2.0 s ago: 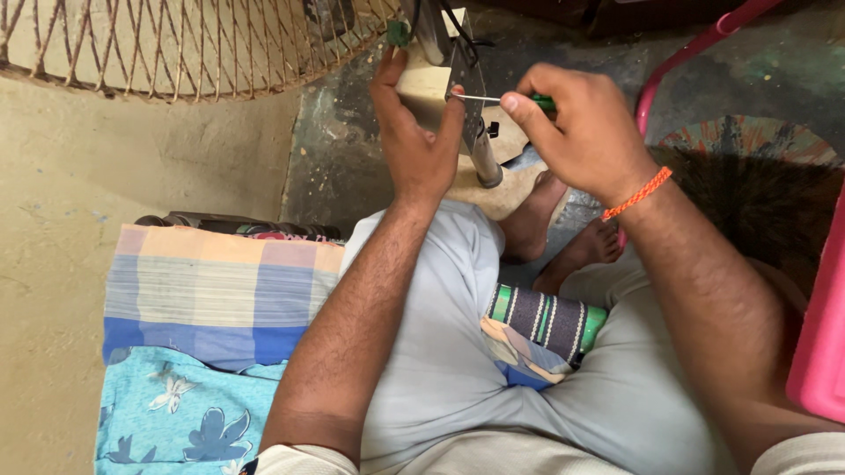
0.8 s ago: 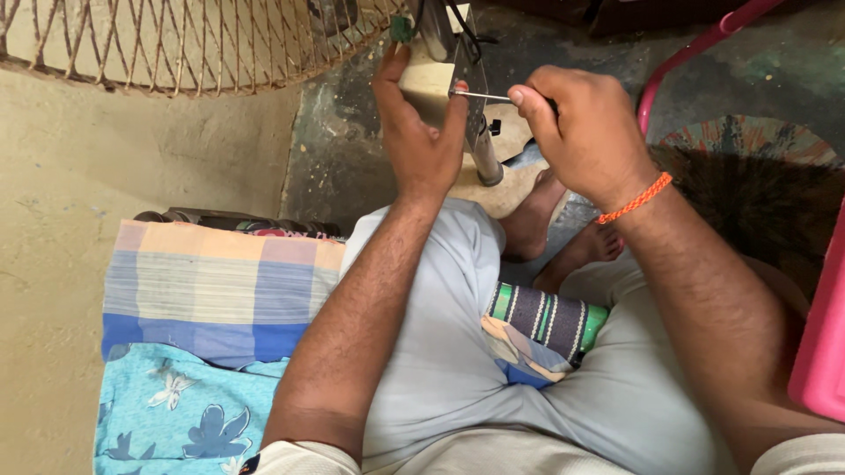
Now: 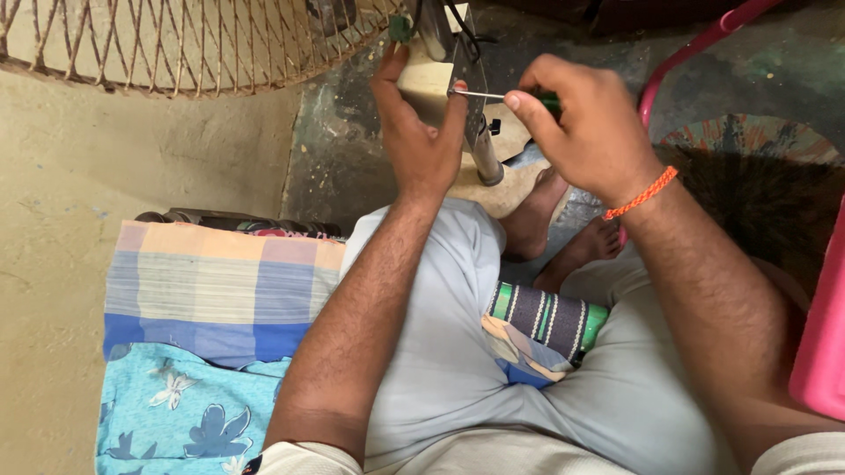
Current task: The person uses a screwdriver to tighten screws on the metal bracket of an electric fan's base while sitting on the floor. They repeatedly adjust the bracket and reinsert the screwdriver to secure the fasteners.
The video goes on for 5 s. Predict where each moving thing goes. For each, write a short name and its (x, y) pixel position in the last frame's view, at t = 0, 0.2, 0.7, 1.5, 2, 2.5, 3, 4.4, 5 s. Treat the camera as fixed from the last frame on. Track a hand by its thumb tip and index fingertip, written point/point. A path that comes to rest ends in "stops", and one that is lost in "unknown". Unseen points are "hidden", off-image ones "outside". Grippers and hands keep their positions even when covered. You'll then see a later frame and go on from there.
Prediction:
small green-handled screwdriver: (523, 99) (522, 100) (522, 103) (520, 104) (508, 109) (495, 86) (471, 86) (623, 292) outside
left hand: (458, 90)/(401, 53) (458, 90)/(402, 51) (459, 92)/(403, 51) (457, 93)/(402, 52) (461, 91)/(403, 51) (456, 93)/(400, 50) (455, 96)/(401, 49) (483, 94)/(420, 44) (486, 98)/(423, 48)
right hand: (512, 100)/(528, 96) (513, 95)/(524, 95) (514, 94)/(523, 98) (509, 113)/(523, 99) (489, 117)/(502, 109) (466, 97)/(470, 82) (459, 95)/(464, 83) (573, 302)/(579, 291) outside

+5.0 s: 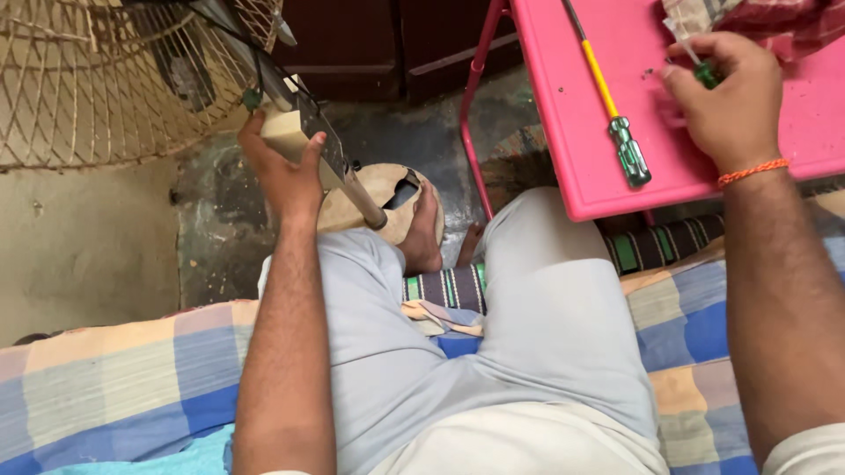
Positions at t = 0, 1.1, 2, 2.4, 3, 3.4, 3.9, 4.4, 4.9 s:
small green-handled screwdriver: (697, 63) (690, 33) (324, 101) (322, 111) (322, 115) (322, 120) (328, 115) (326, 115) (319, 115)
small metal screw: (648, 73) (648, 73) (300, 122) (300, 126) (300, 130) hidden hidden hidden hidden
left hand: (322, 139)/(259, 115) (321, 130)/(245, 115) (312, 128)/(240, 114) (311, 133)/(240, 117) stops
right hand: (669, 71)/(678, 54) (677, 51)/(681, 41) (307, 122)/(306, 121) (307, 127)/(304, 122) (304, 129)/(303, 124) (305, 132)/(306, 128) (308, 127)/(304, 123) (305, 131)/(303, 125) (299, 129)/(298, 119)

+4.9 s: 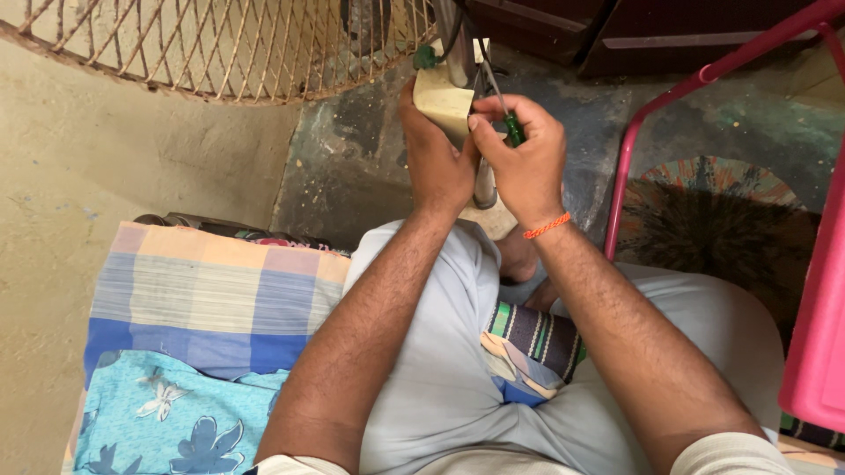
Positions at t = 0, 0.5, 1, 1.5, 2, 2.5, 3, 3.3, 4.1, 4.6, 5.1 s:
small green-handled screwdriver: (506, 112) (506, 114) (504, 118) (502, 108) (504, 109) (496, 105) (519, 116) (524, 137) (523, 139) (526, 139) (530, 125)
right hand: (476, 119)/(480, 106) (473, 121)/(476, 115) (474, 123)/(476, 123) (473, 119)/(477, 120) (474, 118)/(476, 118) (474, 107)/(479, 117) (515, 124)/(516, 118) (519, 146)/(517, 131) (517, 149)/(515, 132) (514, 143)/(511, 121) (533, 133)/(540, 117)

